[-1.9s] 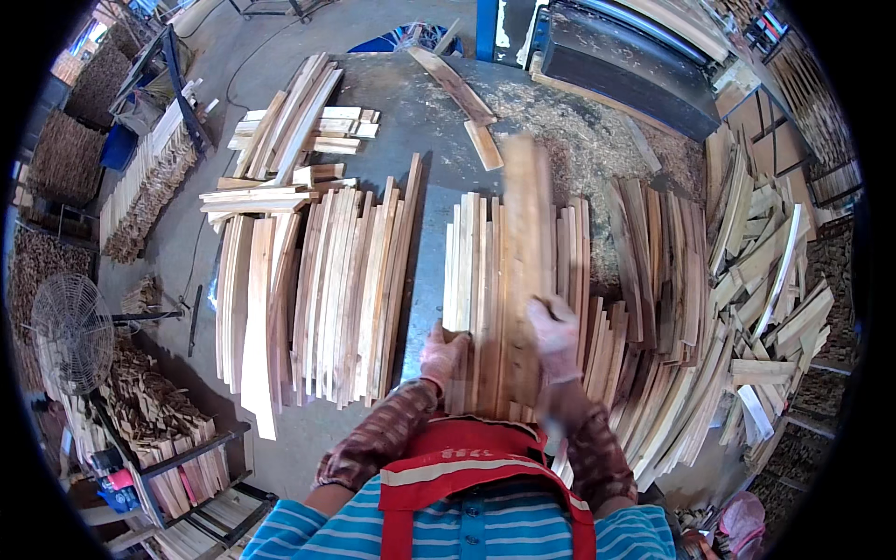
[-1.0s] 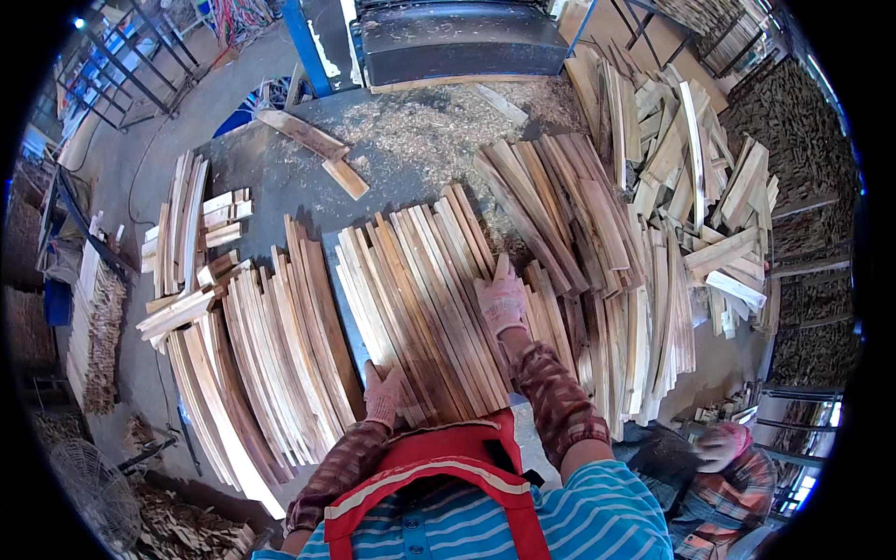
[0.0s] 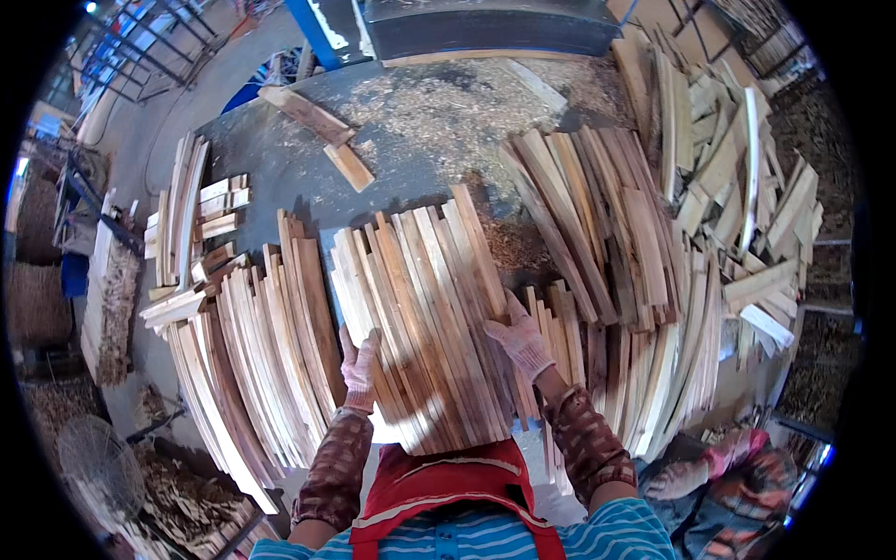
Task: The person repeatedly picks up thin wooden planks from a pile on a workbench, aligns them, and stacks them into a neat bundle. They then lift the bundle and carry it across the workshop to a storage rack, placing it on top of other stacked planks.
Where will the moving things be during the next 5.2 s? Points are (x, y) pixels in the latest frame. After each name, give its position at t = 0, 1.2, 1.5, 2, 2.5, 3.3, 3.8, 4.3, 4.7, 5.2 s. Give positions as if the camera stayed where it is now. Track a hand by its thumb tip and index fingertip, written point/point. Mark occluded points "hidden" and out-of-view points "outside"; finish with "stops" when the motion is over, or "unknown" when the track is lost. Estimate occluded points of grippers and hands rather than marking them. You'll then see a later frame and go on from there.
bundle of wooden planks: (424, 322) (260, 453) outside outside outside outside hidden hidden hidden hidden
left hand: (368, 343)/(349, 327) (268, 489)/(250, 432) outside/(242, 532) outside outside outside outside outside outside outside
right hand: (484, 323)/(501, 293) (381, 465)/(394, 401) outside/(260, 559) outside outside outside unknown

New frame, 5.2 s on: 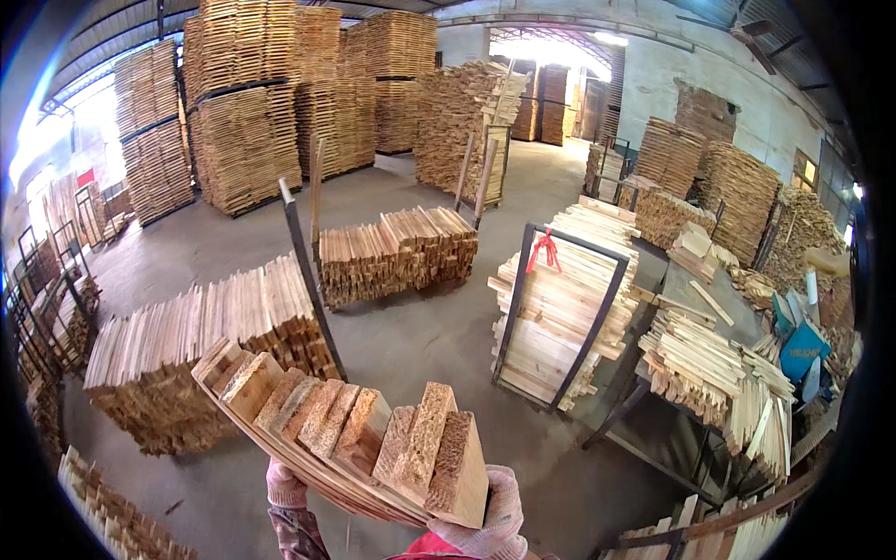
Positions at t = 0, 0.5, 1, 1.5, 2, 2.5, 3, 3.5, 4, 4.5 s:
bundle of wooden planks: (357, 441) (374, 275) (380, 208) (365, 191) (362, 190) (366, 208) (355, 201) stops
thin wooden strip: hidden hidden hidden hidden hidden hidden (384, 237) (375, 221) (385, 222) (383, 232)
left hand: (284, 455)/(291, 436) (311, 324)/(315, 321) (332, 240)/(337, 243) (328, 222)/(329, 225) (331, 214)/(333, 221) (344, 226)/(343, 233) (361, 233)/(360, 240) (359, 235)/(359, 242) (347, 259)/(344, 266) (345, 267)/(341, 274)
right hand: (431, 514)/(476, 476) (417, 311)/(439, 285) (403, 234)/(422, 223) (390, 204)/(398, 197) (377, 203)/(385, 202) (372, 214)/(379, 221) (382, 241)/(387, 244) (383, 226)/(387, 229) (388, 225)/(393, 227) (385, 234)/(390, 238)

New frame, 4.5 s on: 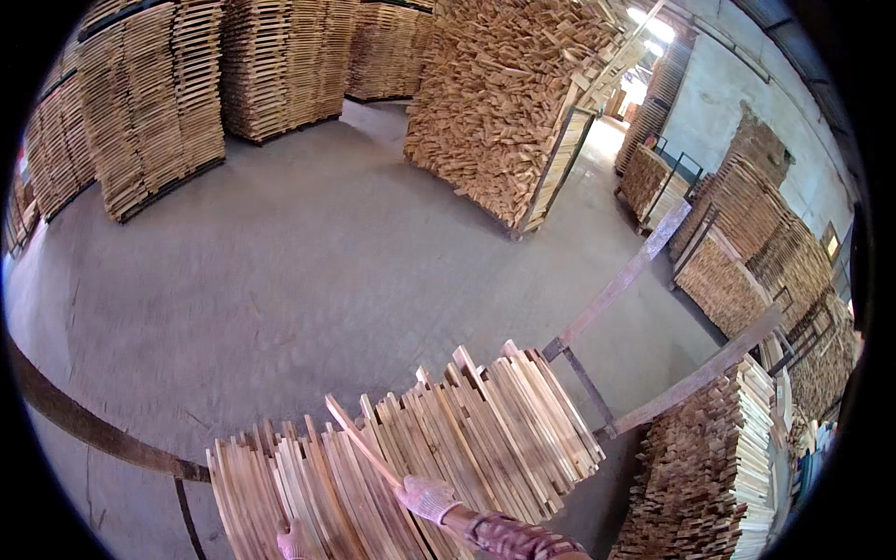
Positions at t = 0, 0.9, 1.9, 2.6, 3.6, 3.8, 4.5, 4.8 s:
thin wooden strip: (385, 469) (397, 485) hidden hidden hidden hidden hidden hidden
left hand: (294, 519)/(288, 517) (278, 517)/(289, 521) (422, 524)/(420, 511) outside unknown
right hand: (393, 487)/(408, 490) (314, 548)/(324, 551) outside outside unknown

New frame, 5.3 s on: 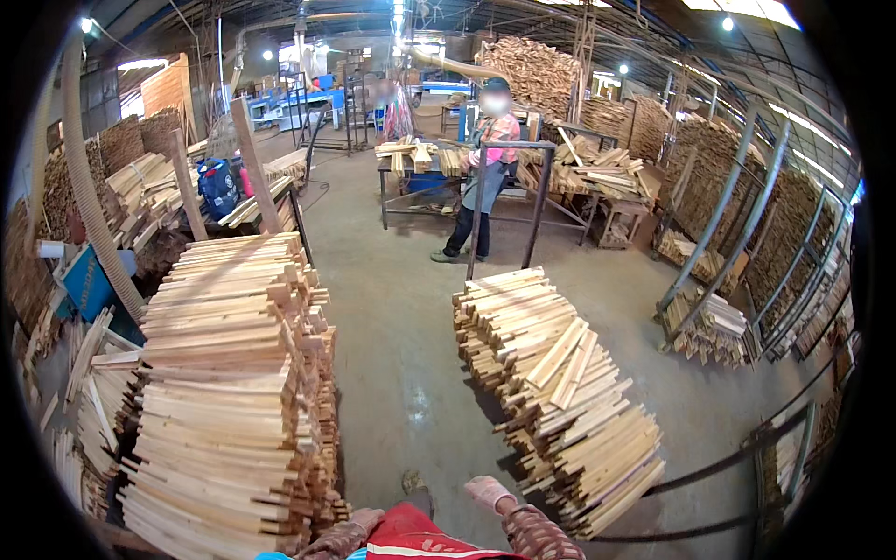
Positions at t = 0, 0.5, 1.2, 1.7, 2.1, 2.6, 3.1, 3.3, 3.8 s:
left hand: (382, 519)/(382, 517) (379, 366)/(379, 368) (460, 298)/(457, 298) (392, 270)/(390, 276) (417, 230)/(416, 234) (435, 210)/(436, 216) (480, 179)/(485, 188) (482, 190)/(483, 199) (494, 178)/(490, 186)
right hand: (470, 494)/(470, 493) (533, 450)/(535, 454) unknown

